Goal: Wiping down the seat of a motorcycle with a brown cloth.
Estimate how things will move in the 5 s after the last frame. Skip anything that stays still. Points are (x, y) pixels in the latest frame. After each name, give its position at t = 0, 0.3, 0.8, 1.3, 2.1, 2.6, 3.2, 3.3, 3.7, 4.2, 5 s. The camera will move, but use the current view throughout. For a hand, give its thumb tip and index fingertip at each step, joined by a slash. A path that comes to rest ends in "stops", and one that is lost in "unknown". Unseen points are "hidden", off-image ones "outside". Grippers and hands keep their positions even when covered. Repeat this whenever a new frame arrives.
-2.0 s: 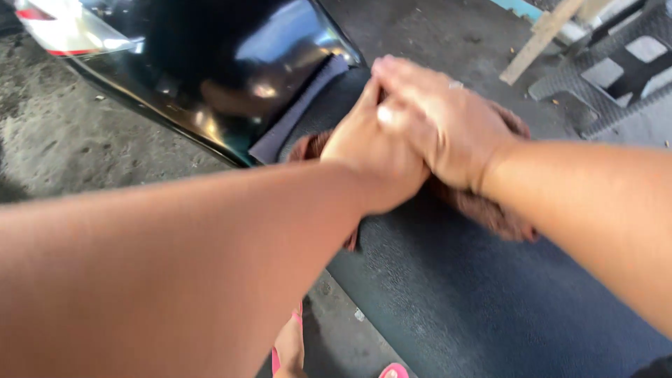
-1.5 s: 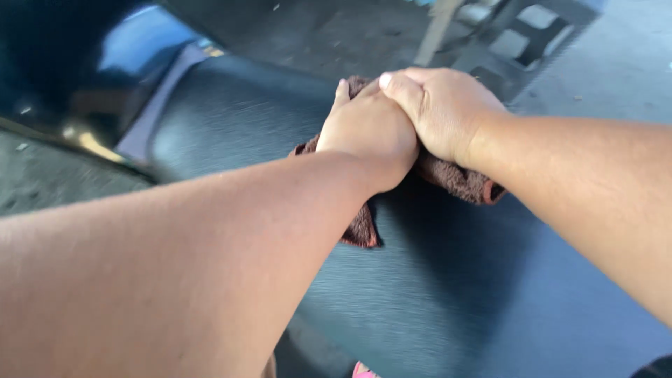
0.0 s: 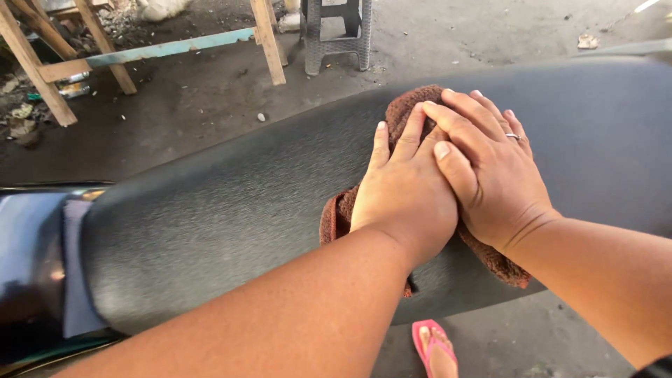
brown cloth: (425, 200) (407, 210) (441, 188) (501, 145) (506, 149) (433, 170) (417, 175) (417, 175) (416, 175) (417, 175) (425, 179)
left hand: (446, 181)/(460, 131) (419, 203)/(432, 144) (456, 186)/(468, 132) (517, 101)/(511, 87) (516, 100)/(509, 89) (451, 140)/(453, 100) (438, 149)/(446, 104) (438, 150)/(447, 105) (440, 149)/(443, 108) (441, 148)/(445, 108) (447, 148)/(451, 111)
right hand: (443, 153)/(430, 112) (418, 167)/(412, 113) (467, 142)/(456, 94) (515, 88)/(500, 80) (521, 84)/(507, 77) (456, 131)/(446, 106) (436, 111)/(432, 77) (435, 111)/(431, 77) (436, 111)/(432, 78) (436, 110)/(431, 77) (447, 119)/(442, 82)

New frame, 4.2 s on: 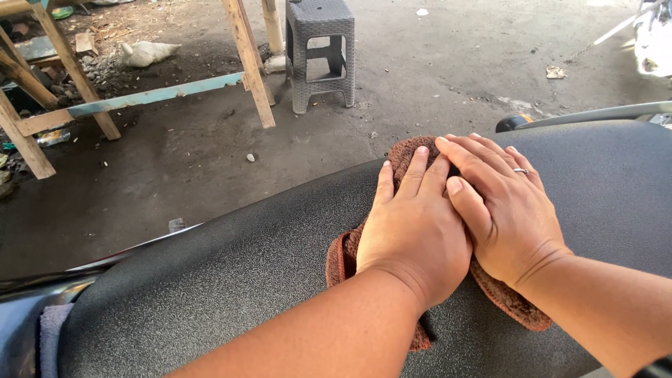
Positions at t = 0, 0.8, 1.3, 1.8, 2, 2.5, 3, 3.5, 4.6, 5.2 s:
brown cloth: (437, 246) (447, 250) (514, 232) (557, 215) (550, 225) (465, 286) (492, 302) (530, 222) (534, 255) (422, 305)
left hand: (462, 215)/(458, 168) (469, 216)/(466, 173) (530, 200)/(517, 151) (583, 174)/(569, 129) (574, 190)/(559, 148) (490, 268)/(484, 214) (475, 220)/(466, 206) (530, 175)/(525, 149) (535, 210)/(528, 156) (426, 263)/(422, 194)
right hand: (455, 178)/(442, 138) (467, 186)/(455, 144) (528, 177)/(502, 149) (581, 164)/(558, 143) (577, 168)/(552, 138) (492, 231)/(477, 185) (498, 164)/(478, 155) (533, 130)/(501, 112) (506, 189)/(485, 144) (381, 255)/(377, 196)

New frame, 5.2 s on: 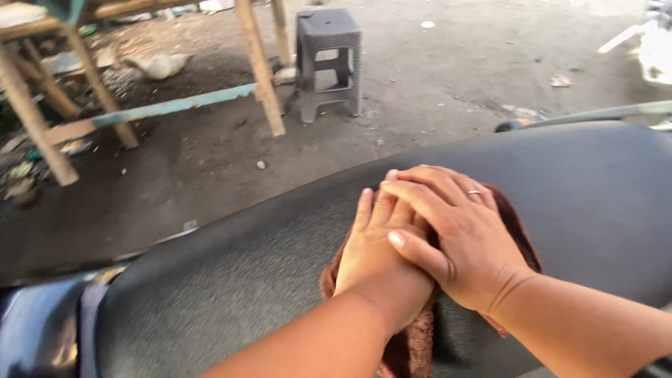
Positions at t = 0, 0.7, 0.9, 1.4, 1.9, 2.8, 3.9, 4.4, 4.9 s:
brown cloth: (436, 283) (503, 199) (504, 182) (513, 178) (506, 219) (484, 270) (517, 198) (455, 233) (411, 236)
left hand: (439, 247)/(434, 184) (499, 152)/(495, 152) (507, 140)/(495, 143) (510, 131)/(499, 133) (508, 170)/(495, 137) (492, 251)/(497, 206) (517, 154)/(514, 131) (456, 188)/(457, 156) (414, 196)/(420, 165)
right hand: (398, 235)/(393, 184) (485, 123)/(464, 126) (479, 109)/(463, 128) (493, 103)/(467, 114) (492, 161)/(476, 123) (474, 232)/(482, 178) (501, 128)/(504, 117) (432, 165)/(437, 141) (384, 178)/(401, 154)

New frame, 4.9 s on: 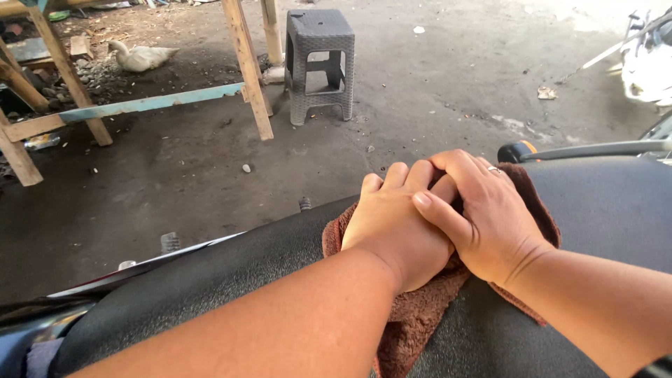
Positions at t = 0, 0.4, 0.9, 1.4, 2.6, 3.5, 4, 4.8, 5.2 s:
brown cloth: (446, 268) (444, 262) (505, 242) (567, 218) (493, 335) (587, 233) (589, 231) (538, 289) (541, 276)
left hand: (450, 219)/(453, 183) (448, 214)/(450, 180) (500, 191)/(494, 157) (564, 169)/(550, 161) (491, 298)/(504, 249) (593, 184)/(595, 168) (591, 191)/(590, 166) (540, 263)/(546, 241) (537, 236)/(541, 212)
right hand: (418, 199)/(431, 169) (416, 193)/(430, 165) (484, 158)/(485, 151) (558, 127)/(547, 137) (479, 256)/(487, 242) (610, 146)/(594, 150) (606, 155)/(594, 153) (545, 223)/(541, 209) (544, 200)/(540, 188)

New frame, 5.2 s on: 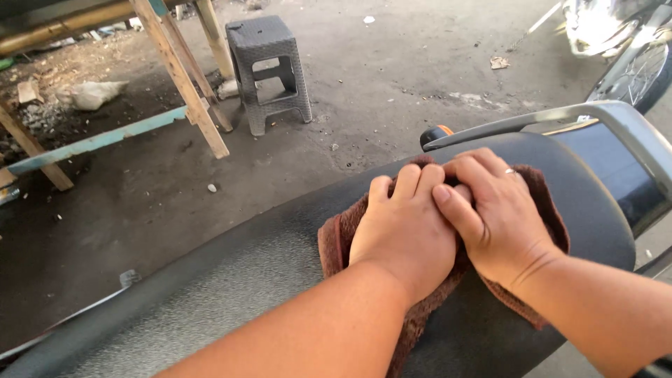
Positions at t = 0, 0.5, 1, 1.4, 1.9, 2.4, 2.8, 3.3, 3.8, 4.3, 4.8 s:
brown cloth: (452, 257) (466, 194) (465, 209) (410, 285) (421, 270) (456, 213) (462, 190) (452, 240) (434, 276) (437, 245) (443, 208)
left hand: (445, 219)/(451, 196) (449, 152)/(451, 154) (447, 172)/(446, 152) (396, 249)/(398, 208) (412, 261)/(407, 212) (445, 166)/(435, 178) (447, 151)/(438, 166) (444, 211)/(432, 176) (424, 256)/(436, 202) (424, 208)/(426, 157) (431, 162)/(426, 172)
right hand: (438, 186)/(443, 173) (449, 113)/(445, 129) (448, 151)/(434, 143) (384, 216)/(390, 192) (412, 229)/(401, 186) (448, 136)/(435, 140) (453, 135)/(445, 140) (443, 190)/(434, 153) (446, 239)/(460, 181) (446, 190)/(441, 151) (445, 161)/(441, 176)

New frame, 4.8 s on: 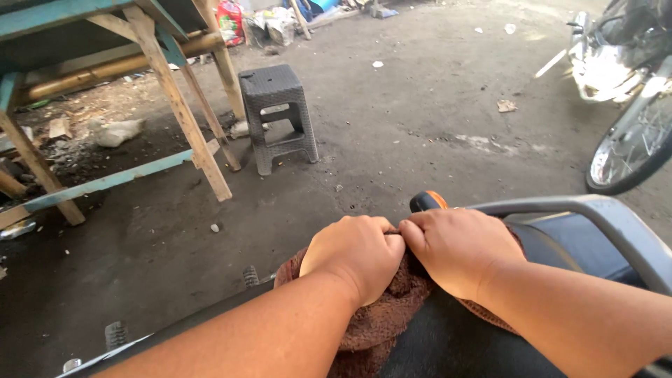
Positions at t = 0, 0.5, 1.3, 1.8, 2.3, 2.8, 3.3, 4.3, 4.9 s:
brown cloth: (410, 283) (430, 276) (382, 344) outside (363, 354) (387, 299) (392, 291) outside (335, 346)
left hand: (392, 235)/(393, 240) (415, 232)/(411, 242) (371, 306)/(366, 251) outside/(348, 333) (355, 339)/(358, 270) (375, 249)/(366, 249) (383, 244)/(376, 248) (310, 364)/(311, 291) (323, 293)/(316, 278)
right hand: (412, 231)/(412, 243) (431, 223)/(443, 245) (393, 290)/(397, 234) outside/(385, 313) (373, 328)/(377, 264) (401, 251)/(390, 236) (412, 237)/(410, 239) (344, 357)/(345, 285) (343, 295)/(340, 254)

